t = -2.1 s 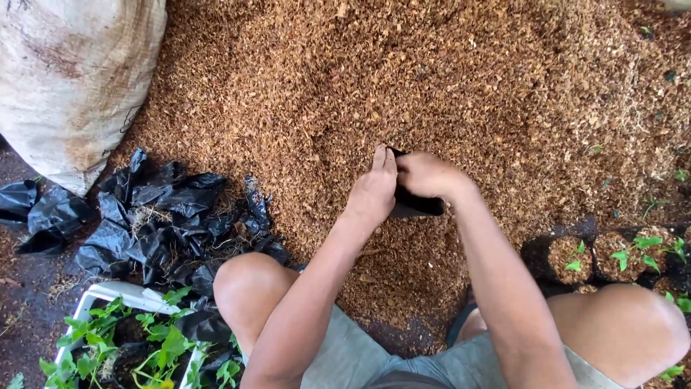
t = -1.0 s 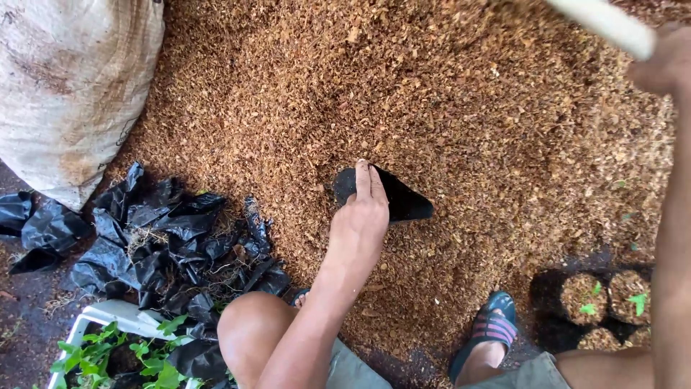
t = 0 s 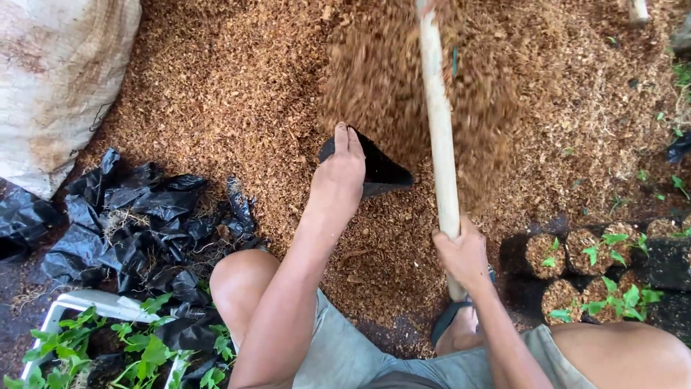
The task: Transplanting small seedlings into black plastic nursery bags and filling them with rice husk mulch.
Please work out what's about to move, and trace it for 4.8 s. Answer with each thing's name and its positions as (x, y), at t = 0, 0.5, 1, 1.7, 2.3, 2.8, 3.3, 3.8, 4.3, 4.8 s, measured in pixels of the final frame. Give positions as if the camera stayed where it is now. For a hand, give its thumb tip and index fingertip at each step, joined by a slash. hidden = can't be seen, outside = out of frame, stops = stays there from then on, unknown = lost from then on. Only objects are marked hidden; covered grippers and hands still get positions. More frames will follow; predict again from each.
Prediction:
large black plastic nursery bag: (375, 168) (345, 160) (352, 166) (347, 164) (358, 177) (364, 170) (381, 175) (418, 176) (417, 185) (424, 179)
wooden-handled hoe: (441, 130) (394, 35) (441, 105) (493, 78) (501, 102) (515, 111) stops
left hand: (344, 168)/(346, 130) (318, 173)/(312, 128) (314, 171)/(316, 131) (314, 174)/(310, 128) (319, 170)/(323, 130) (334, 161)/(335, 126) (347, 171)/(356, 128) (387, 180)/(391, 147) (400, 184)/(402, 139) (406, 187)/(409, 142)
right hand: (438, 230)/(442, 223) (395, 35)/(381, 62) (447, 166)/(429, 187) (492, 108)/(485, 118) (507, 146)/(515, 134) (381, 193)/(385, 159) (412, 167)/(424, 140) (448, 155)/(481, 141) (432, 158)/(441, 124) (445, 170)/(435, 158)

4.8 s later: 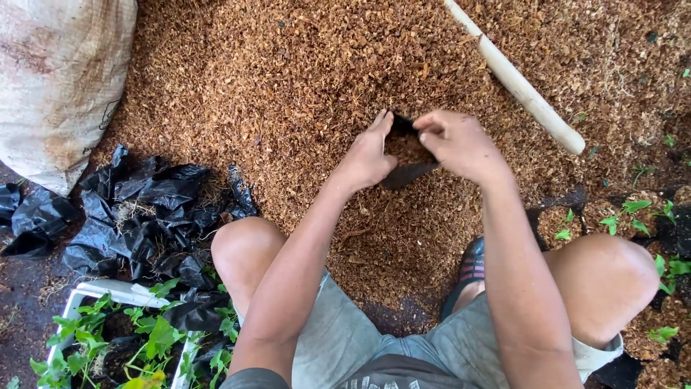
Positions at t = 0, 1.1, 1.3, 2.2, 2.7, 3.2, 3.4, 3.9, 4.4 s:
large black plastic nursery bag: (406, 153) (401, 151) (401, 158) (400, 127) (397, 134) (399, 153) (399, 160) (403, 147) (401, 153)
left hand: (388, 163)/(391, 117) (381, 150)/(360, 110) (375, 140)/(353, 107) (387, 168)/(372, 143) (379, 177)/(362, 145) (370, 133)/(357, 135) (371, 150)/(361, 124) (374, 154)/(362, 126) (376, 144)/(377, 126)
right hand: (425, 142)/(415, 130) (435, 131)/(440, 141) (442, 143)/(441, 148) (406, 175)/(417, 157) (411, 182)/(414, 169) (434, 132)/(443, 129) (440, 139)/(441, 121) (401, 156)/(390, 159) (403, 159)/(411, 164)

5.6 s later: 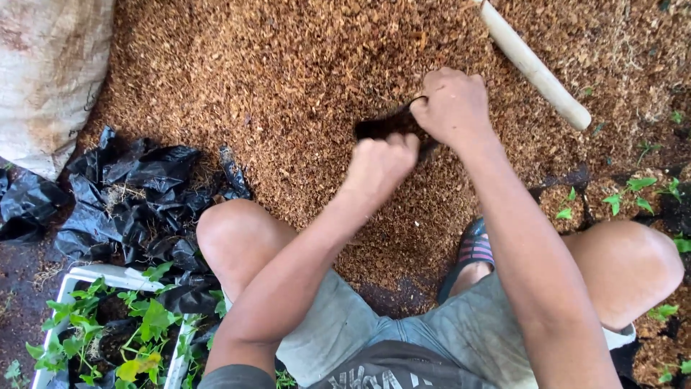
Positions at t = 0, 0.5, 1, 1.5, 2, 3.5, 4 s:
large black plastic nursery bag: (397, 130) (401, 134) (395, 141) (402, 113) (395, 118) (391, 144) (399, 148)
left hand: (394, 143)/(393, 137) (386, 164)/(396, 149) (337, 170)/(342, 155) (387, 158)/(373, 131) (391, 163)/(365, 125) (371, 140)/(358, 114) (369, 140)/(356, 110)
right hand: (425, 101)/(433, 106) (432, 111)/(438, 102) (450, 155)/(444, 151) (409, 157)/(414, 145) (407, 167)/(410, 149) (408, 131)/(392, 125) (391, 139)/(384, 141)

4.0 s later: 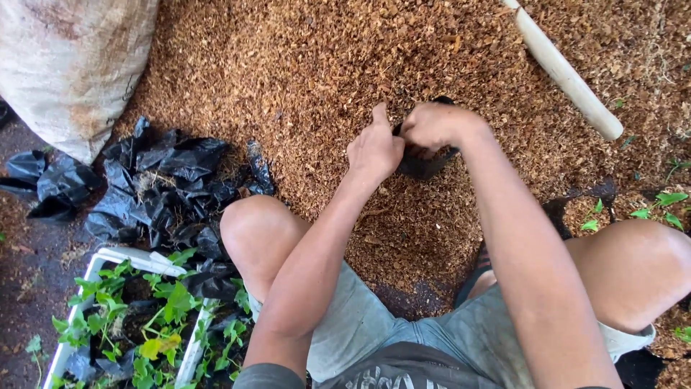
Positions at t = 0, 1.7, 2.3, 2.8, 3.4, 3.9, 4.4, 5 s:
green seedling with root ball: hidden (257, 259) (256, 249) (253, 246) (257, 250) (259, 102) (474, 85) (474, 95)
small black plastic seedling bag: hidden (272, 259) (270, 246) (265, 240) (274, 248) (264, 122) (455, 102) (452, 108)
left hand: (396, 139)/(385, 108) (283, 264)/(269, 266) (275, 242)/(262, 252) (275, 230)/(254, 248) (275, 253)/(254, 251) (278, 141)/(199, 96) (456, 128)/(436, 32) (456, 129)/(441, 64)

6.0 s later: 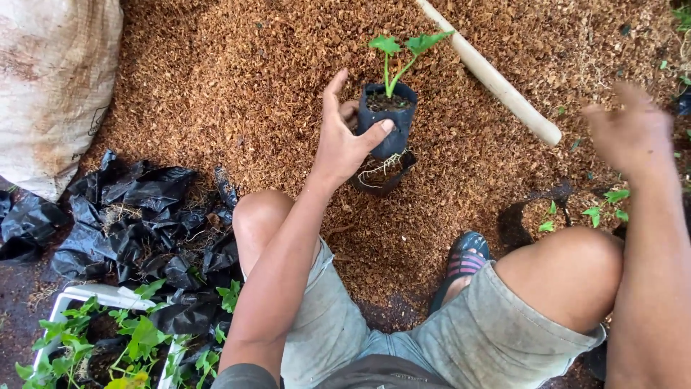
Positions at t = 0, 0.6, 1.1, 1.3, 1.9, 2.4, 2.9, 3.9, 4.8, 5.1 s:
large black plastic nursery bag: (383, 174) (383, 174) (383, 174) (383, 174) (383, 174) (383, 174) (383, 174) (383, 174) (377, 155) (382, 168)
green seedling with root ball: (389, 97) (409, 119) (444, 75) (439, 74) (436, 75) (429, 81) (417, 86) (411, 112) (420, 116) (400, 129)
small black plastic seedling bag: (387, 121) (394, 147) (413, 94) (411, 92) (404, 96) (395, 103) (364, 109) hidden outside outside
left hand: (391, 125)/(342, 70) (394, 127)/(378, 94) (341, 109)/(330, 97) (371, 116)/(376, 112) (375, 120)/(355, 93) (358, 120)/(353, 132) (324, 111)/(320, 119) (18, 113)/(15, 95) (383, 158)/(386, 151) (373, 164)/(377, 168)
right hand: (605, 113)/(634, 86) (413, 105)/(402, 111) (433, 75)/(429, 76) (434, 71)/(428, 72) (435, 74)/(428, 77) (424, 82)/(417, 86) (424, 84)/(415, 83) (428, 99)/(425, 97) (448, 107)/(444, 111) (422, 120)/(419, 120)

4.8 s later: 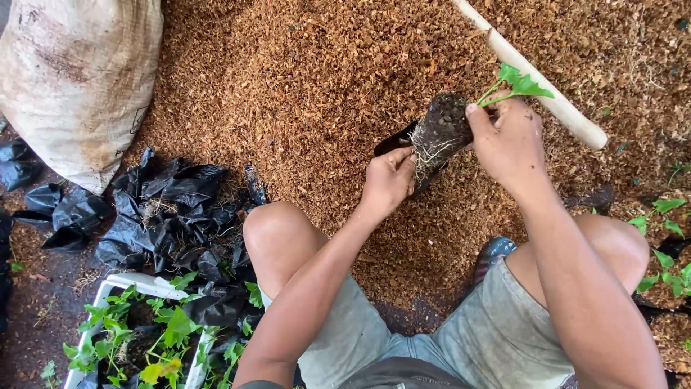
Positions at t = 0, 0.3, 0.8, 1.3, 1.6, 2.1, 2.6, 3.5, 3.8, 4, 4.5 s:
large black plastic nursery bag: (405, 157) (408, 169) (406, 174) (404, 165) (407, 164) (412, 156) (410, 154) (415, 167) (417, 166) (414, 167) (411, 167)
green seedling with root ball: (453, 119) (430, 132) (418, 142) (412, 153) (412, 156) (416, 152) (418, 153) (423, 168) stops
left hand: (411, 160)/(414, 153) (399, 165)/(402, 169) (389, 182)/(389, 180) (377, 178)/(384, 169) (389, 172)/(386, 158) (397, 165)/(397, 148) (402, 169)/(403, 154) (413, 167)/(409, 162) (415, 170)/(410, 164) (415, 175)/(408, 165) (416, 177)/(407, 167)
right hand: (484, 110)/(479, 114) (454, 123)/(451, 123) (428, 139)/(430, 140) (418, 150)/(424, 145) (417, 156)/(419, 144) (424, 170)/(425, 159) (424, 170)/(421, 165) (429, 206)/(440, 197) (458, 176)/(468, 157) (445, 162)/(451, 140) (436, 190)/(431, 170)

